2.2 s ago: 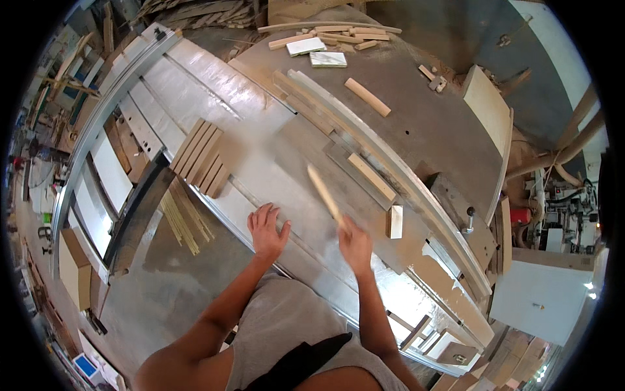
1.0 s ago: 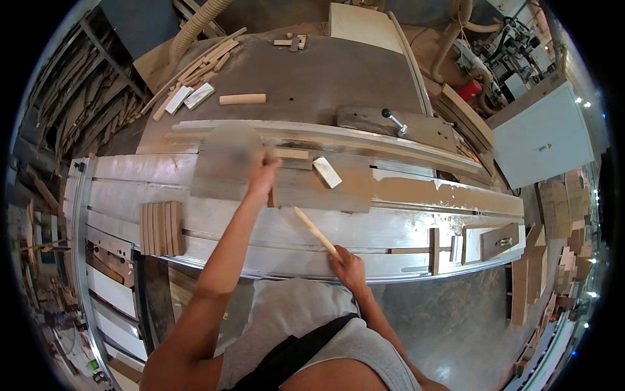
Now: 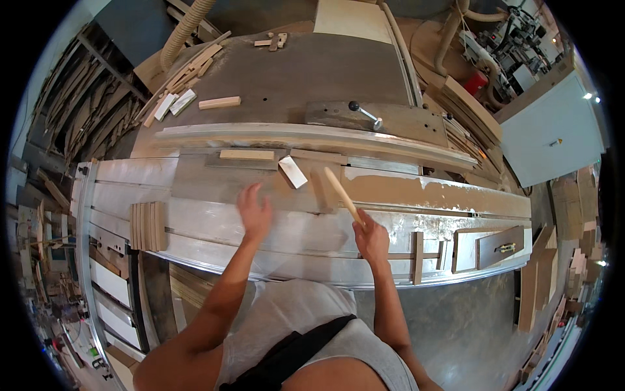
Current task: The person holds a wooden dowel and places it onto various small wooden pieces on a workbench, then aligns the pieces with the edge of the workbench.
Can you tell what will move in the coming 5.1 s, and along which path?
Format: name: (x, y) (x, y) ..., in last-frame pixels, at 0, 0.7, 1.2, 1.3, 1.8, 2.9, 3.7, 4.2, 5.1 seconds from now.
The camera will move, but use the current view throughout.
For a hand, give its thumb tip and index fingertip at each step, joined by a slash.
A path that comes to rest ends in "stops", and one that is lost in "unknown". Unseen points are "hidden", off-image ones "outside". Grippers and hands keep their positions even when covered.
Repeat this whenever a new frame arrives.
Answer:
pointed light wooden push stick: (344, 196) (333, 180) (340, 162) (338, 160) (318, 151) (217, 147) (280, 235) (284, 232) (276, 233)
short brown wooden strip: (318, 156) (318, 156) (309, 152) (306, 153) (280, 150) (195, 150) (201, 150) (180, 152) (160, 226)
left hand: (267, 200)/(259, 186) (206, 243)/(196, 242) (207, 243)/(196, 242) (208, 243)/(197, 242) (208, 245)/(198, 243) (213, 245)/(201, 243) (196, 159)/(197, 146) (180, 162)/(179, 152) (156, 223)/(149, 216)
right hand: (356, 224)/(360, 212) (353, 204)/(355, 189) (368, 174)/(360, 163) (367, 166)/(358, 157) (348, 151)/(338, 146) (237, 148)/(231, 142) (293, 262)/(299, 251) (296, 259)/(302, 249) (291, 258)/(296, 249)

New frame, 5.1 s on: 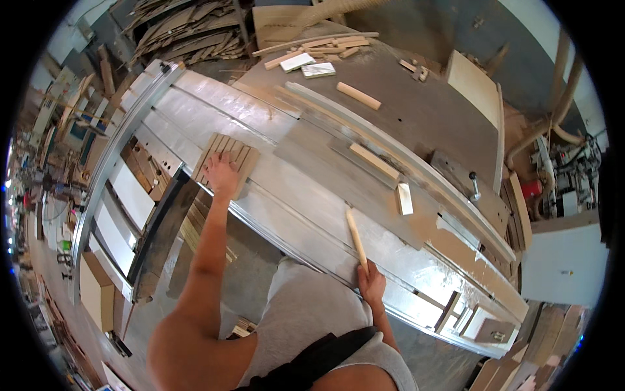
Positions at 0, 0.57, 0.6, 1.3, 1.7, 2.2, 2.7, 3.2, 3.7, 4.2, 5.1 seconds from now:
pointed light wooden push stick: (356, 239) (465, 287) (464, 295) (433, 206) (443, 227) (440, 266) (432, 241) (436, 231) (450, 214) (441, 198) (439, 189)
short brown wooden strip: (447, 312) (447, 312) (447, 312) (433, 236) (434, 220) (437, 218) (429, 198) (429, 198) (428, 193) (420, 182) (415, 177)
left hand: (232, 166)/(226, 155) (289, 206)/(283, 194) (291, 207)/(284, 195) (293, 209)/(287, 199) (293, 210)/(287, 199) (292, 209)/(286, 199) (293, 210)/(287, 200) stops
right hand: (361, 268)/(365, 262) (443, 306)/(446, 311) (444, 309)/(447, 314) (433, 231)/(437, 227) (439, 254)/(446, 248) (438, 285)/(440, 284) (436, 264)/(439, 256) (444, 256)/(448, 242) (467, 233)/(467, 225) (462, 213)/(460, 206) (463, 202)/(459, 196)

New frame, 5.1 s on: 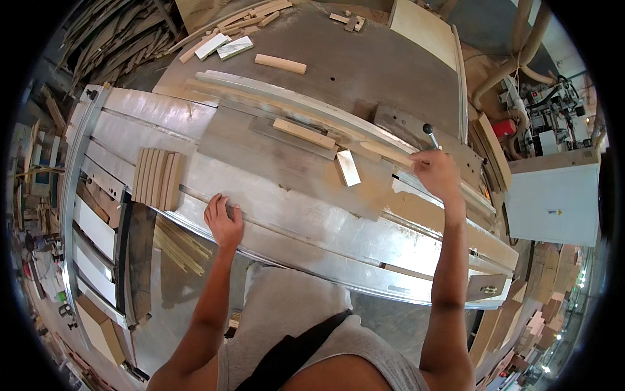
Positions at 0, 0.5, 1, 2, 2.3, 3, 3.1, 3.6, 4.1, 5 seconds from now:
pointed light wooden push stick: (387, 153) (385, 159) (372, 152) (350, 129) (336, 127) (318, 119) (318, 119) (289, 107) (269, 163) (304, 220)
short brown wooden strip: (353, 145) (345, 143) (329, 135) (304, 124) (285, 117) (261, 111) (258, 111) (242, 105) (222, 99) (222, 95)
left hand: (236, 207)/(227, 197) (236, 208)/(227, 199) (236, 209)/(226, 200) (237, 209)/(228, 200) (237, 209)/(228, 199) (241, 207)/(231, 197) (241, 207)/(231, 198) (243, 209)/(234, 200) (231, 171)/(222, 165) (224, 112)/(218, 107)
right hand: (418, 166)/(413, 158) (418, 168)/(412, 162) (408, 160)/(401, 153) (384, 126)/(379, 122) (369, 122)/(365, 119) (350, 114)/(344, 112) (352, 114)/(346, 112) (318, 101)/(314, 98) (296, 189)/(298, 178) (320, 250)/(322, 244)

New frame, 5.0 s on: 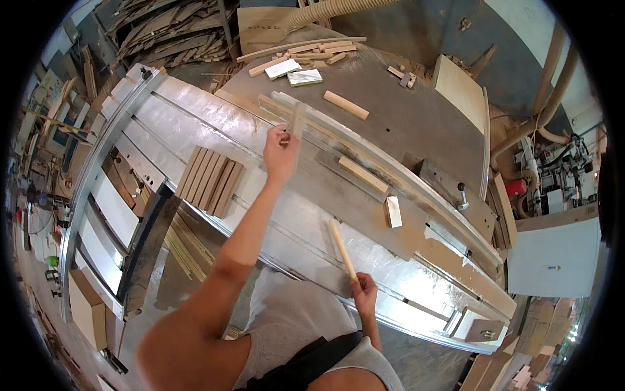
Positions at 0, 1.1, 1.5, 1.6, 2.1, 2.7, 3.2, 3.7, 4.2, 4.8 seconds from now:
pointed light wooden push stick: (343, 251) (474, 188) (482, 195) (478, 196) (467, 203) (437, 270) (438, 256) (423, 258) (435, 254) (442, 229)
short brown wooden strip: (297, 121) (417, 249) (422, 253) (422, 254) (418, 253) (406, 210) (406, 205) (407, 206) (406, 203) (421, 206)
left hand: (296, 137)/(289, 131) (394, 259)/(408, 248) (400, 265)/(413, 250) (401, 265)/(414, 251) (397, 265)/(403, 252) (408, 210)/(404, 210) (411, 212)/(406, 212) (412, 236)/(414, 211) (421, 218)/(403, 201) (404, 233)/(403, 215)
right hand: (354, 280)/(356, 275) (444, 236)/(442, 232) (452, 242)/(448, 235) (447, 243)/(447, 236) (445, 246)/(442, 245) (428, 297)/(425, 295) (434, 286)/(433, 281) (421, 287)/(420, 282) (435, 281)/(440, 272) (455, 245)/(454, 237)

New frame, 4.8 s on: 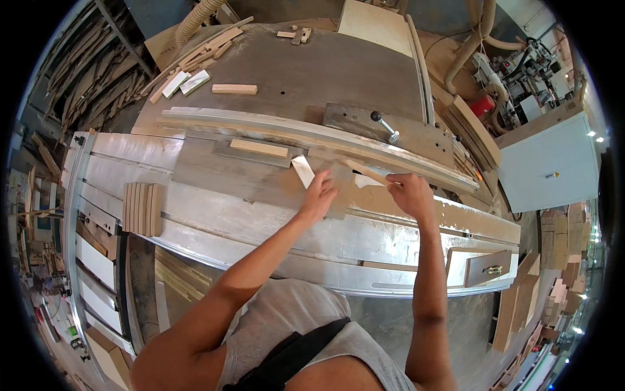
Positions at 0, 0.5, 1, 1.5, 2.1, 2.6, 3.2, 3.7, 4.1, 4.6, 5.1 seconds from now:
pointed light wooden push stick: (369, 173) (361, 165) (303, 146) (272, 135) (208, 130) (270, 216) (295, 220) (371, 246) (360, 231) (344, 187) (360, 165)
short brown wooden strip: (332, 156) (316, 155) (261, 141) (227, 135) (173, 131) (199, 134) (204, 173) (342, 172) (338, 163) (327, 156) (321, 155)
left hand: (333, 191)/(328, 172) (189, 238)/(177, 233) (195, 236)/(179, 235) (197, 237)/(181, 236) (199, 233)/(181, 231) (191, 132)/(188, 142) (208, 152)/(208, 154) (340, 176)/(350, 168) (323, 176)/(326, 161) (194, 231)/(182, 225) (193, 227)/(179, 226)
right hand: (393, 187)/(390, 178) (387, 176)/(383, 167) (335, 152)/(330, 145) (300, 131)/(296, 128) (231, 131)/(229, 125) (288, 241)/(291, 232) (308, 254)/(312, 245) (368, 279)/(372, 270) (368, 261)/(373, 252) (361, 214)/(364, 202) (389, 177)/(384, 168)

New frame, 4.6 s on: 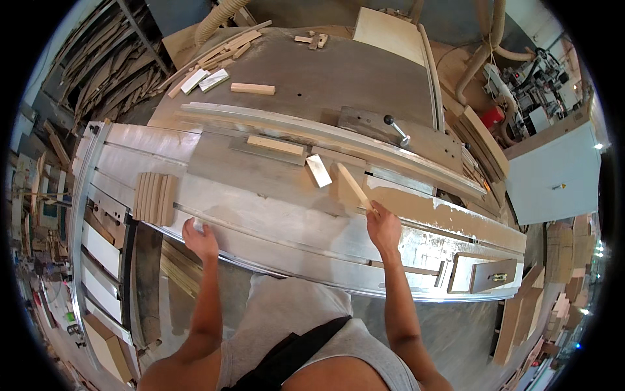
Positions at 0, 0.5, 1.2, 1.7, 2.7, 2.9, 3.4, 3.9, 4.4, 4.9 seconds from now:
pointed light wooden push stick: (354, 187) (371, 165) (354, 150) (352, 146) (301, 134) (274, 130) (236, 151) (284, 231) (290, 229) (285, 222)
short brown wooden strip: (339, 156) (334, 155) (312, 150) (305, 146) (258, 137) (234, 133) (202, 128) (210, 130) (200, 131) (166, 204)
left hand: (204, 225)/(193, 218) (203, 221)/(190, 220) (204, 222)/(191, 222) (205, 222)/(192, 222) (206, 225)/(193, 224) (207, 223)/(194, 223) (211, 220)/(194, 217) (203, 130)/(192, 134) (187, 135)/(188, 137) (163, 216)/(160, 215)
right hand: (371, 213)/(374, 202) (398, 177)/(394, 169) (388, 149)/(381, 145) (382, 142)/(378, 138) (328, 126)/(326, 123) (299, 123)/(297, 121) (260, 170)/(261, 160) (293, 256)/(300, 248) (294, 251)/(304, 248) (292, 248)/(301, 244)

